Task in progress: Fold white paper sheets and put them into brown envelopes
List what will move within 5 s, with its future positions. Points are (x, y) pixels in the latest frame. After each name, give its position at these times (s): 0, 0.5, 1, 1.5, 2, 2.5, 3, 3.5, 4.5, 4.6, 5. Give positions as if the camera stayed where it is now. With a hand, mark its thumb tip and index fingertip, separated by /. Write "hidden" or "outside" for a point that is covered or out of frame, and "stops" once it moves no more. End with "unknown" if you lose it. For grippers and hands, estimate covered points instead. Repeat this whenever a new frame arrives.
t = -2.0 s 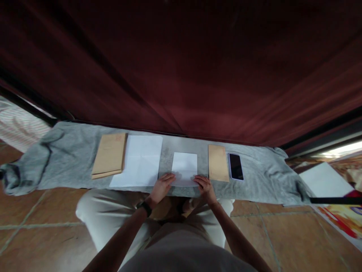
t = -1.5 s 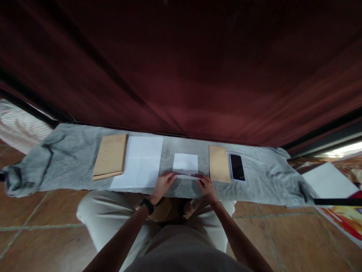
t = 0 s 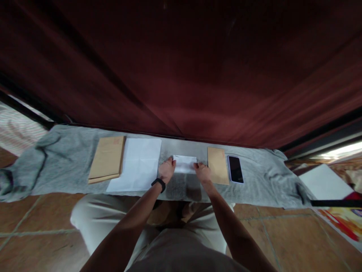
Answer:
left hand: (175, 162)/(172, 163) (174, 165)/(173, 166) (174, 165)/(173, 166) (174, 164)/(173, 165) (174, 165)/(173, 165) (174, 165)/(172, 165) (176, 165)/(176, 161) (184, 175)/(184, 165) (181, 166)/(179, 157) (184, 169)/(183, 159) (178, 171)/(178, 162)
right hand: (195, 165)/(198, 168) (196, 164)/(199, 167) (186, 177)/(185, 168) (185, 176)/(184, 169) (186, 172)/(186, 164) (185, 172)/(187, 164) (186, 172)/(187, 163) (189, 167)/(186, 161) (190, 167)/(192, 159) (190, 167)/(192, 159) (192, 165)/(193, 158)

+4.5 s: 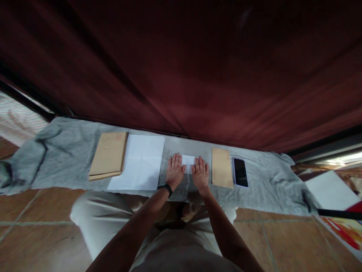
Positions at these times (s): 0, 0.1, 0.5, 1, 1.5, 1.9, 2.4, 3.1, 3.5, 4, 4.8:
folded white paper sheet: (188, 164) (190, 163) (188, 165) (189, 165) (190, 178) (190, 174) (190, 177) (192, 176) (191, 177) (191, 168) (190, 172)
left hand: (185, 167)/(183, 157) (187, 169)/(187, 159) (181, 172)/(181, 162) (181, 171)/(178, 159) (180, 174)/(183, 165) (187, 181)/(191, 171) (184, 179)/(183, 169) (191, 184)/(192, 173) (188, 182)/(187, 169) (187, 175)/(185, 173) (184, 178)/(184, 178)
right hand: (194, 168)/(196, 159) (194, 168)/(196, 159) (196, 166)/(197, 158) (200, 159)/(196, 158) (202, 190)/(195, 188) (194, 179)/(191, 171) (196, 181)/(199, 171) (200, 175)/(199, 168) (202, 170)/(201, 172) unknown

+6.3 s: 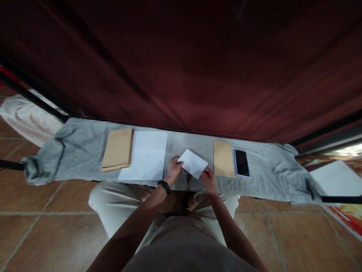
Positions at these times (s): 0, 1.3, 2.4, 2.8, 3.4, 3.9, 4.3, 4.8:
folded white paper sheet: (192, 164) (193, 164) (194, 166) (200, 156) (194, 165) (195, 165) (192, 165) (191, 167)
left hand: (185, 162)/(183, 162) (192, 167)/(191, 158) (192, 167)/(190, 157) (189, 165)/(186, 154) (181, 162)/(182, 154) (192, 166)/(194, 160) (196, 170)/(197, 163) (196, 169)/(198, 162)
right hand: (203, 171)/(202, 167) (193, 187)/(192, 176) (203, 167)/(202, 164) (209, 162)/(208, 162) (195, 177)/(192, 175) (196, 180)/(190, 174) (197, 183)/(191, 177) (200, 175)/(199, 166)

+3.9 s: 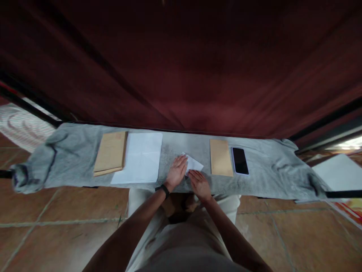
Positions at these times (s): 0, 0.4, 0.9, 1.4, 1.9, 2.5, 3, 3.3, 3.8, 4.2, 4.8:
left hand: (187, 166)/(189, 160) (192, 170)/(193, 162) (192, 169)/(194, 161) (194, 171)/(195, 162) (191, 169)/(191, 159) (186, 165)/(185, 155) (185, 164)/(184, 155) (195, 173)/(195, 163) (187, 179)/(185, 167) (182, 175)/(179, 165) (176, 163)/(176, 160)
right hand: (192, 180)/(186, 174) (193, 183)/(187, 178) (196, 175)/(195, 166) (196, 175)/(196, 166) (196, 178)/(198, 167) (194, 185)/(195, 174) (197, 178)/(197, 169) (198, 176)/(198, 166) (197, 176)/(198, 166) (197, 179)/(199, 168) (194, 179)/(196, 171)

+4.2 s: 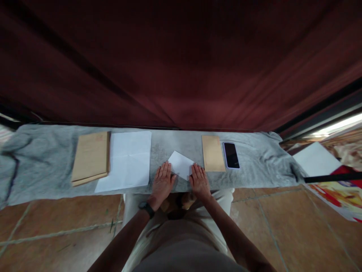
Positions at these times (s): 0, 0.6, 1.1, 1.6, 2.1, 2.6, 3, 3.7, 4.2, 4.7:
left hand: (174, 176)/(172, 165) (168, 164)/(168, 160) (166, 166)/(167, 164) (166, 162)/(166, 161) (169, 159)/(170, 156) (175, 165)/(173, 160) (172, 169)/(172, 161) (172, 174)/(174, 168) (170, 176)/(173, 170) (182, 188)/(179, 176)
right hand: (190, 177)/(192, 167) (188, 179)/(189, 169) (187, 180)/(186, 174) (192, 176)/(187, 171) (191, 173)/(187, 169) unknown

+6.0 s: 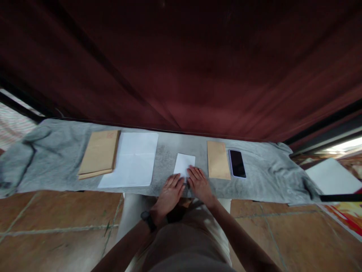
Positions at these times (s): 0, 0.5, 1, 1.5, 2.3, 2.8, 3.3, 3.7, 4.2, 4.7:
folded white paper sheet: (184, 167) (186, 167) (184, 167) (184, 168) (184, 160) (183, 165) (184, 167) stops
left hand: (183, 187)/(186, 179) (186, 170)/(185, 159) (187, 190)/(190, 178) (185, 186)/(186, 180) (180, 164)/(182, 160) (176, 165)/(175, 161) (178, 168)/(177, 158) (178, 168)/(177, 159) (178, 167)/(178, 160) (179, 167)/(176, 158)
right hand: (190, 178)/(188, 169) (190, 188)/(186, 179) (195, 193)/(189, 185) (194, 172)/(193, 171) (182, 175)/(178, 170) (194, 173)/(193, 164) (186, 171)/(188, 162) (187, 169)/(190, 159) (186, 177)/(189, 165) (182, 187)/(185, 173)

